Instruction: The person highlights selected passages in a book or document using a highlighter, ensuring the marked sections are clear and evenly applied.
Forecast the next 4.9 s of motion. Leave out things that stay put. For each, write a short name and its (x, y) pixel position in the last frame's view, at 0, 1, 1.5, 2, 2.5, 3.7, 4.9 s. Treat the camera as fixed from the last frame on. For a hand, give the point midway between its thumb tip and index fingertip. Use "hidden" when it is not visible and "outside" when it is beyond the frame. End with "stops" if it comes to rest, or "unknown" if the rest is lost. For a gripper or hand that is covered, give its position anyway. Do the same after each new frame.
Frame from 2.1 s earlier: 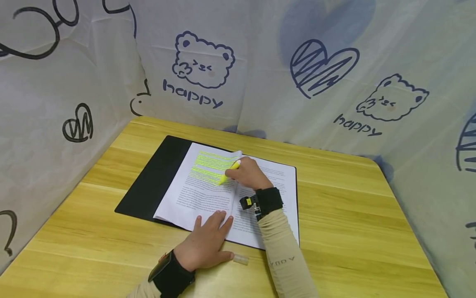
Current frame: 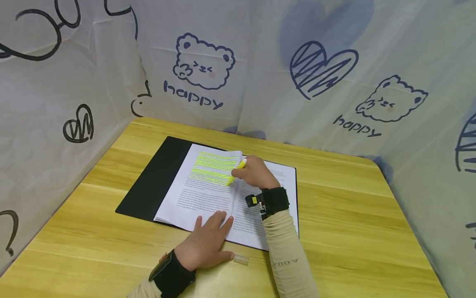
yellow highlighter: (237, 171) (240, 172) (241, 172) (255, 157) (268, 158) (264, 161) (264, 162)
right hand: (233, 171) (237, 172) (239, 172) (251, 157) (262, 157) (256, 161) (257, 161)

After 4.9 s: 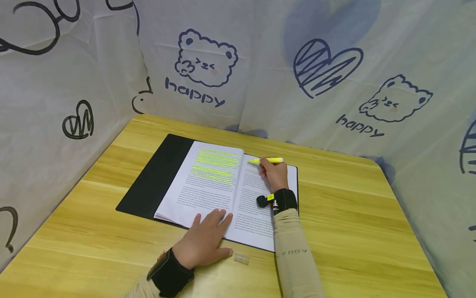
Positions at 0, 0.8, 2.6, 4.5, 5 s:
yellow highlighter: (266, 161) (264, 161) (268, 161) (278, 163) (280, 163)
right hand: (258, 159) (257, 161) (261, 161) (272, 163) (274, 164)

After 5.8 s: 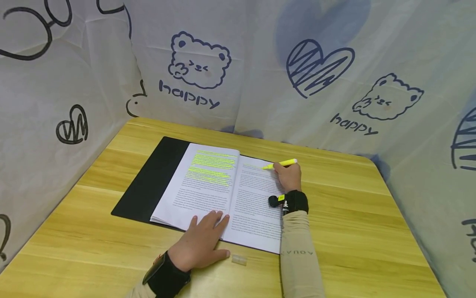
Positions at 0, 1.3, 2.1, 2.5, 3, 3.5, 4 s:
yellow highlighter: (280, 165) (286, 165) (290, 167) (293, 167) (296, 168) (302, 164) (282, 158)
right hand: (274, 164) (281, 165) (285, 166) (287, 167) (289, 166) (292, 163) (274, 157)

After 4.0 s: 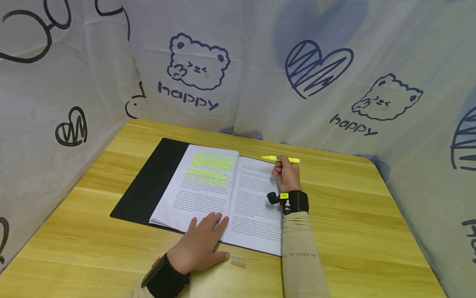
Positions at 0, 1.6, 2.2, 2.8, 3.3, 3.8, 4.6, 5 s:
yellow highlighter: (281, 159) (259, 163) (260, 162) (261, 163) (263, 163) (264, 163) (267, 163) (269, 163)
right hand: (274, 158) (253, 163) (253, 163) (254, 163) (256, 163) (258, 164) (261, 165) (263, 165)

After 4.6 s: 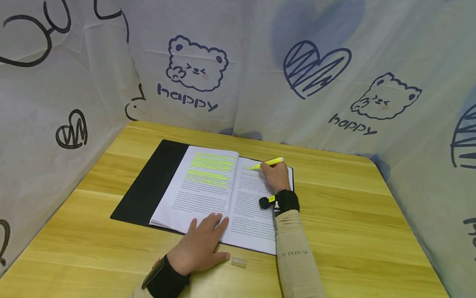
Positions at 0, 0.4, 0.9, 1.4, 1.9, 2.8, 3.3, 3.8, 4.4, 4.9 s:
yellow highlighter: (267, 164) (269, 164) (270, 164) (271, 164) (274, 164) (277, 165) (279, 166) (281, 166) (285, 167) (288, 167)
right hand: (261, 165) (263, 166) (265, 166) (266, 166) (268, 166) (271, 166) (273, 166) (276, 167) (279, 167) (281, 167)

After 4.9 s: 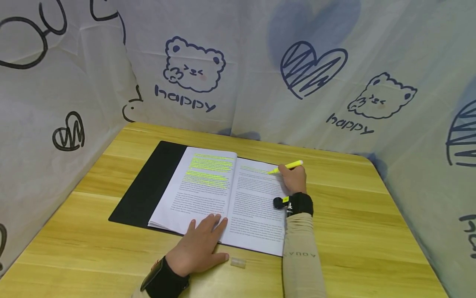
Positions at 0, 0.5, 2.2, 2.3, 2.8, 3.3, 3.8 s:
yellow highlighter: (286, 167) (289, 168) (285, 163) (280, 162) (259, 163) stops
right hand: (280, 167) (282, 168) (277, 163) (271, 162) (253, 163) stops

